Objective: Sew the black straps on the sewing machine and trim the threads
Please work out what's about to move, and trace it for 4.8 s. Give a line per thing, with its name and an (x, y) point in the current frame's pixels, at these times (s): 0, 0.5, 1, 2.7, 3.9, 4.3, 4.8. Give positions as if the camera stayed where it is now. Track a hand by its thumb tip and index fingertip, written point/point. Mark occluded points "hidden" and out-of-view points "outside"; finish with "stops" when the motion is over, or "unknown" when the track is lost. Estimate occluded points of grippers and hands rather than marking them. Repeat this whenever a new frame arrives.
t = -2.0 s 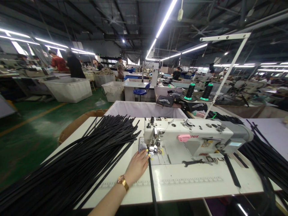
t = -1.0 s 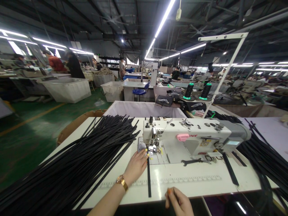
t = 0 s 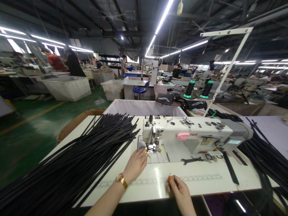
black strap: hidden hidden hidden (271, 203) (151, 172) (149, 171) (149, 174)
small metal thread snips: (170, 176) (170, 176) (170, 176) hidden (158, 170) (154, 162) (153, 161)
right hand: (170, 176)/(169, 186) (170, 176)/(169, 186) (170, 176)/(169, 186) outside (154, 170)/(152, 164) (150, 162)/(147, 159) (150, 163)/(146, 164)

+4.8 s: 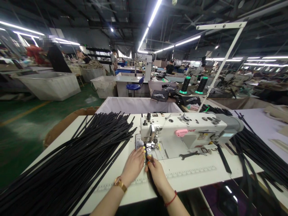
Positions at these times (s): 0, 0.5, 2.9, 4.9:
black strap: hidden hidden (134, 146) (127, 153)
black strap: (149, 173) (150, 173) (142, 163) (142, 163)
small metal thread snips: (153, 160) (153, 160) (144, 154) (143, 152)
left hand: (143, 158)/(147, 152) (143, 158)/(147, 152) (128, 149)/(128, 155) (123, 159)/(122, 166)
right hand: (149, 162)/(146, 164) (149, 162)/(145, 161) (140, 147)/(140, 152) (136, 153)/(137, 148)

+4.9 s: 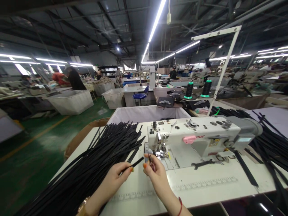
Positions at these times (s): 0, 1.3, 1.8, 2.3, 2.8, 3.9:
black strap: (136, 163) (129, 173) (130, 171) (131, 174) (125, 180) (132, 178)
small metal thread snips: (151, 161) (145, 186) (146, 188) (151, 181) (159, 191) (154, 188)
left hand: (132, 168)/(132, 175) (142, 189)/(147, 192) (142, 183)/(144, 194) (145, 190)/(152, 185) (147, 193)/(150, 174) (151, 191)/(157, 182)
right hand: (144, 162)/(145, 157) (147, 190)/(146, 182) (145, 191)/(143, 183) (154, 184)/(151, 180) (162, 198)/(159, 188) (158, 194)/(154, 186)

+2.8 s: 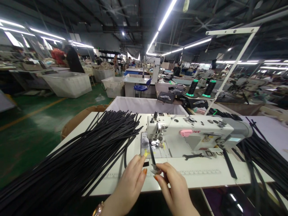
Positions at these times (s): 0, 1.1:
black strap: (126, 158) (132, 157)
left hand: (144, 171)/(148, 156) (148, 170)/(154, 164)

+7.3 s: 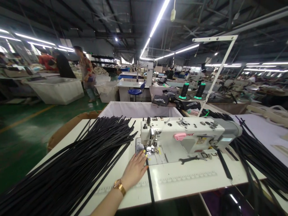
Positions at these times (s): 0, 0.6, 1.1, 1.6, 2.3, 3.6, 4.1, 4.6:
black strap: (150, 180) (149, 182) (149, 178) (147, 164) (145, 151) hidden hidden (143, 149)

